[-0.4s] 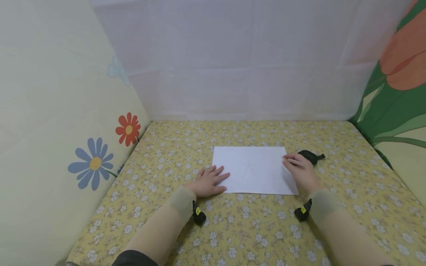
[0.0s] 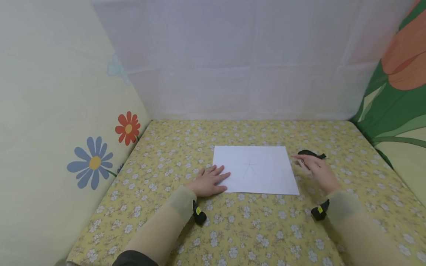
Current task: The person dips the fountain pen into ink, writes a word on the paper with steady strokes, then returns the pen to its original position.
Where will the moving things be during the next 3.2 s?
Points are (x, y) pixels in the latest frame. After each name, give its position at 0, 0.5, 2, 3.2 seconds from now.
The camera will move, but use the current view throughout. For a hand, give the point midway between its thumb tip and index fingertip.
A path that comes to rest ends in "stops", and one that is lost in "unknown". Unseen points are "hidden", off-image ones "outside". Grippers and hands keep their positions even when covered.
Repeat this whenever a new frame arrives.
white pen: (305, 160) (316, 159) (323, 162) (324, 163)
right hand: (292, 158) (308, 159) (316, 164) (317, 167)

